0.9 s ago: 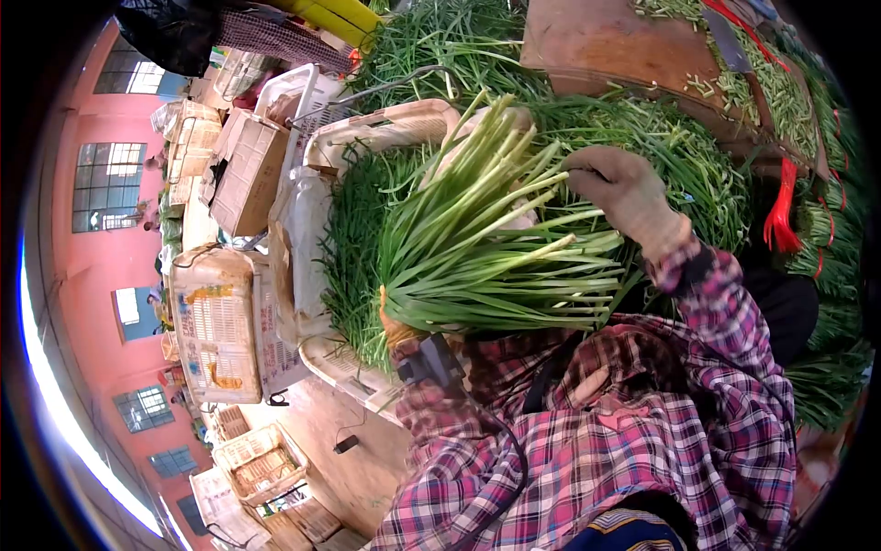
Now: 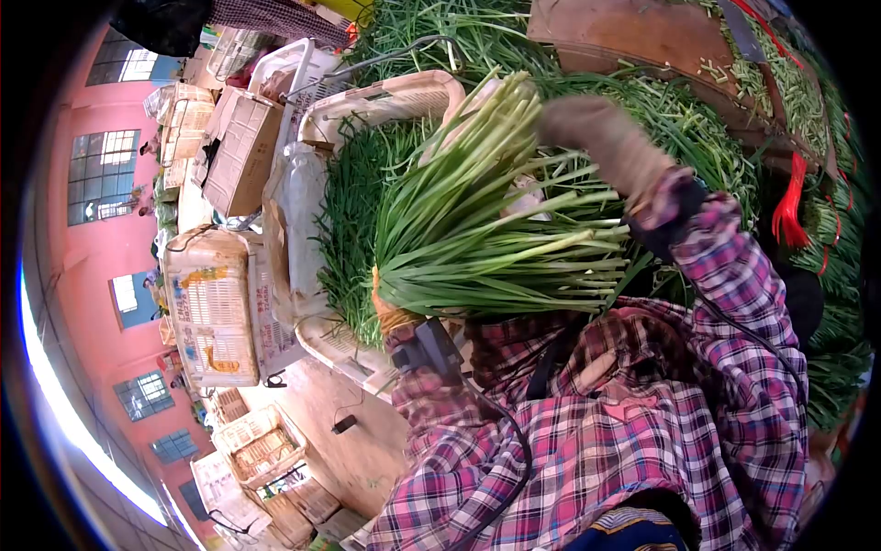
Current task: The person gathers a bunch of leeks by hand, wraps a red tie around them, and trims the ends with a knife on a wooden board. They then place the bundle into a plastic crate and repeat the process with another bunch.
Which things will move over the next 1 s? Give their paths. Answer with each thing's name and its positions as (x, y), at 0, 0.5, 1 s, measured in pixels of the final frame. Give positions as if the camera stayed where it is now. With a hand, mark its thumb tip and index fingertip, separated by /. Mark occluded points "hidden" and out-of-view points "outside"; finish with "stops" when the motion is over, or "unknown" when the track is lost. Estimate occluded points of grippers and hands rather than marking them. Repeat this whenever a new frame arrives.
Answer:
right hand: (550, 122)/(542, 113) (571, 183)/(556, 168) (545, 199)/(528, 192)

